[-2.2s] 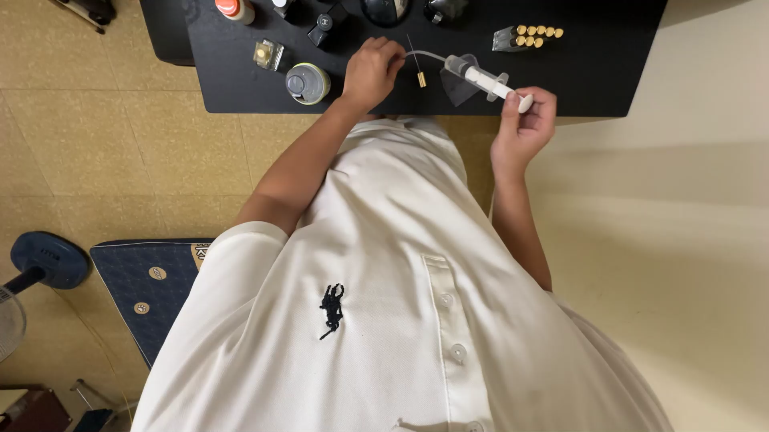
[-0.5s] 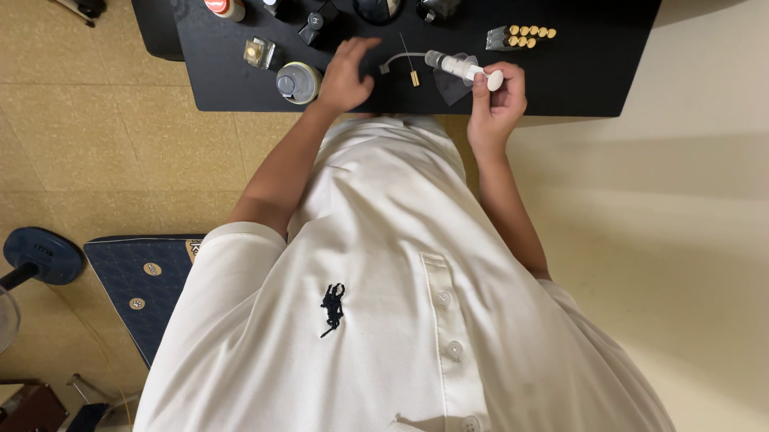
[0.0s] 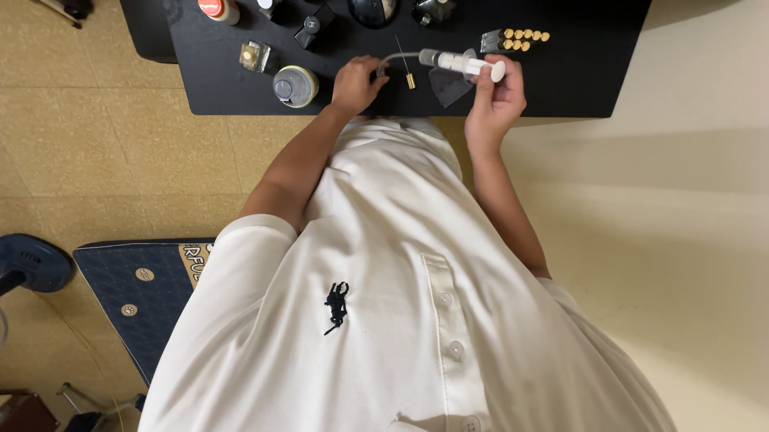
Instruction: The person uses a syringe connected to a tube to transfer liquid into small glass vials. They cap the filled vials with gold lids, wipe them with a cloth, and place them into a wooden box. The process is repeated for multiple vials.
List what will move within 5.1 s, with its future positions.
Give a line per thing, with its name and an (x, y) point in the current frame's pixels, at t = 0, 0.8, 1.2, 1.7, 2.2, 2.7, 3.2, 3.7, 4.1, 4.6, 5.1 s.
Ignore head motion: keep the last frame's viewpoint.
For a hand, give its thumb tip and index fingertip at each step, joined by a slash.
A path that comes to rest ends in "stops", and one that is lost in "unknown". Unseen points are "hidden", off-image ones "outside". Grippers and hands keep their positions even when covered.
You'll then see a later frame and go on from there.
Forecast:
plastic syringe with tube: (457, 62) (570, 31) (568, 35) (573, 48) (549, 60) (550, 58) (550, 55) stops
small clear glass vial: (381, 71) (407, 81) (399, 64) (396, 74) (395, 79) (396, 76) stops
left hand: (385, 81)/(385, 67) (416, 77)/(427, 47) (406, 66)/(402, 14) (390, 57)/(402, 6) (387, 63)/(401, 14) (387, 61)/(401, 9) (385, 59)/(400, 7) (384, 58)/(399, 6) stops
right hand: (487, 67)/(486, 60) (668, 24)/outside (670, 23)/(615, 7) (741, 43)/(626, 67) (693, 51)/(598, 74) (695, 49)/(601, 72) (694, 45)/(600, 70) (710, 36)/(604, 67) (708, 39)/(606, 69) (700, 43)/(606, 67) (693, 41)/(603, 66)

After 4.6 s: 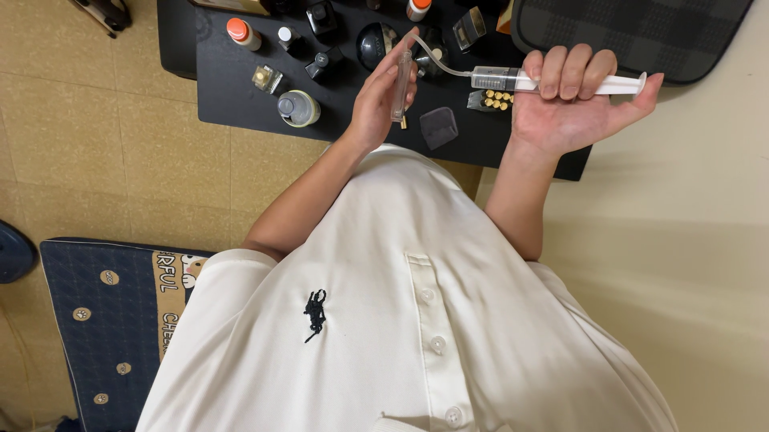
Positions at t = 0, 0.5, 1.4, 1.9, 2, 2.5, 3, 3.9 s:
right hand: (663, 81)/(586, 97) (658, 79)/(583, 96) (664, 78)/(584, 98) (654, 82)/(583, 98) (653, 80)/(583, 98) (664, 76)/(586, 98) (653, 80)/(583, 98) (679, 68)/(608, 85)

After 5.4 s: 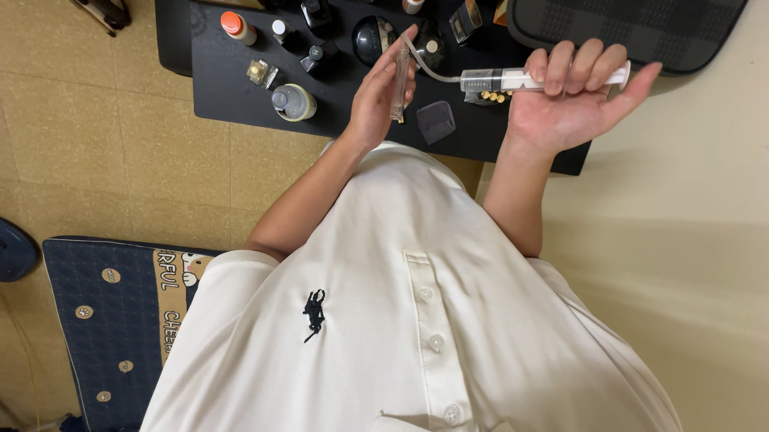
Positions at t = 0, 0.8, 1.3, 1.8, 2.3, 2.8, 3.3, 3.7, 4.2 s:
right hand: (658, 69)/(593, 88) (686, 72)/(588, 82) (669, 65)/(587, 89) (665, 63)/(586, 88) (672, 62)/(590, 87) (674, 61)/(593, 86) (669, 60)/(591, 85) (677, 64)/(591, 85) (670, 61)/(592, 86)

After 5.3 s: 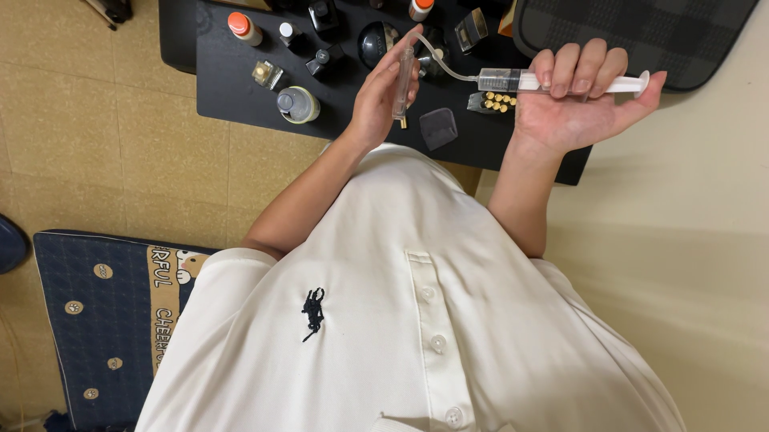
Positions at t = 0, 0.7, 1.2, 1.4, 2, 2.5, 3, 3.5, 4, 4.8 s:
plastic syringe with tube: (547, 82) (545, 82) (545, 82) (545, 82) (543, 84) (550, 85) (550, 89) (552, 100) (552, 100) (561, 102)
left hand: (395, 67)/(417, 30) (394, 66)/(415, 30) (394, 67)/(416, 30) (394, 67)/(416, 30) (394, 65)/(414, 28) (397, 66)/(417, 27) (401, 63)/(421, 24) (408, 69)/(429, 32) stops
right hand: (666, 77)/(595, 93) (666, 75)/(594, 94) (681, 75)/(593, 95) (665, 76)/(593, 95) (678, 82)/(590, 98) (676, 74)/(601, 97) (666, 85)/(598, 102) (667, 100)/(598, 114) (663, 100)/(600, 113) (673, 105)/(608, 116)

